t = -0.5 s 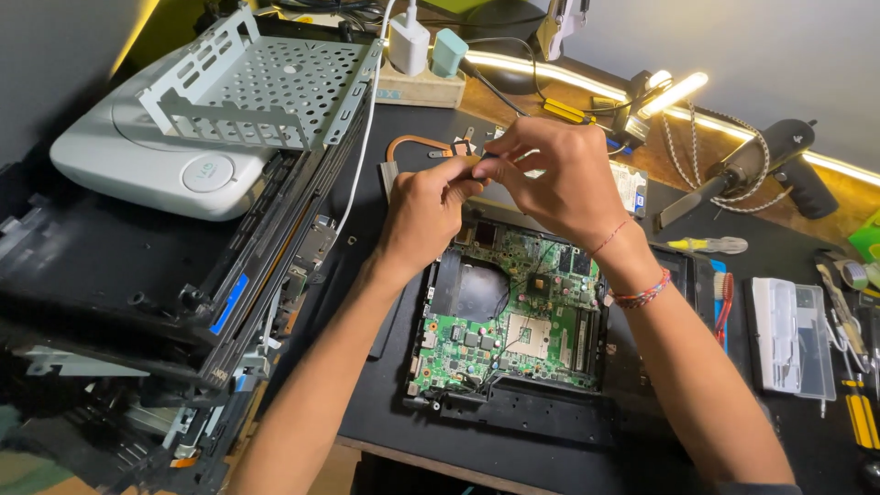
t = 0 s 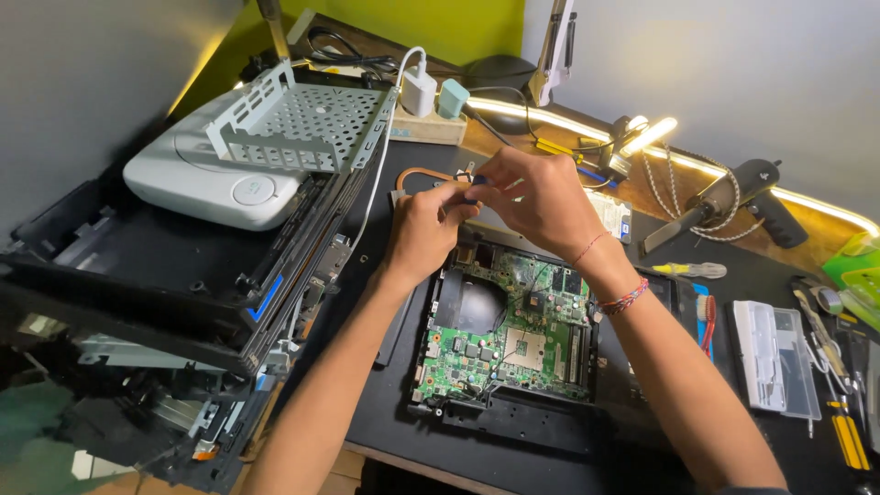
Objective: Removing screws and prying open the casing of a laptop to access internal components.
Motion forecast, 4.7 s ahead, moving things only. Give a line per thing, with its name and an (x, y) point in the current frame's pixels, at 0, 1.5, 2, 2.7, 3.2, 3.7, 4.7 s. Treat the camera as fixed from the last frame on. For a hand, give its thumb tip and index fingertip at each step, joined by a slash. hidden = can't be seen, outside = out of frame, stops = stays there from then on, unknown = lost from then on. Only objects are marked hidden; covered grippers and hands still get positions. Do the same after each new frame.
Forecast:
right hand: (475, 193)/(479, 177) (469, 192)/(462, 183) (466, 191)/(468, 185) (458, 191)/(479, 187) (465, 198)/(468, 190) (475, 200)/(457, 196) (477, 197)/(469, 196)

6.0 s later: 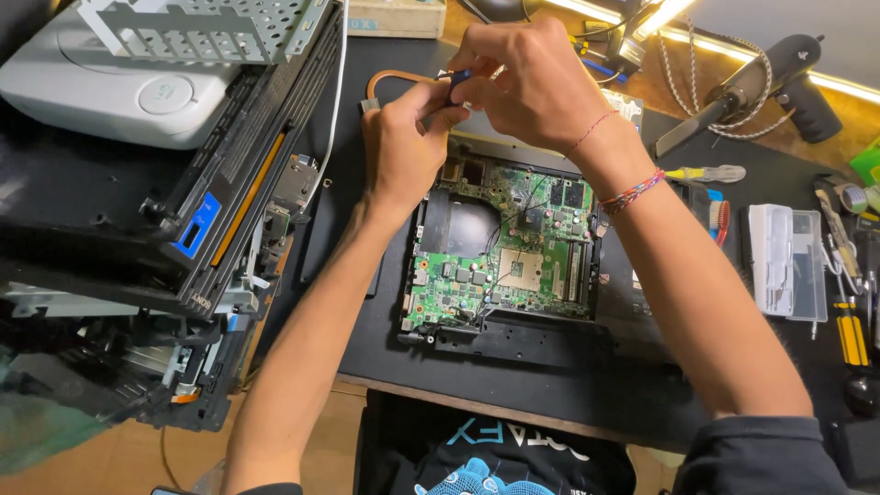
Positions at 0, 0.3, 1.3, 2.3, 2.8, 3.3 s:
small dark blue screwdriver: (457, 87) (451, 92) (448, 110) (734, 256) (785, 289) (767, 304)
left hand: (465, 106)/(462, 92) (471, 108)/(449, 100) (480, 111)/(441, 121) (713, 228)/(732, 228) (766, 276)/(796, 278) (747, 277)/(771, 279)
right hand: (467, 89)/(462, 80) (461, 87)/(449, 89) (502, 97)/(463, 114) (727, 259)/(746, 243) (789, 303)/(798, 302) (839, 334)/(838, 336)

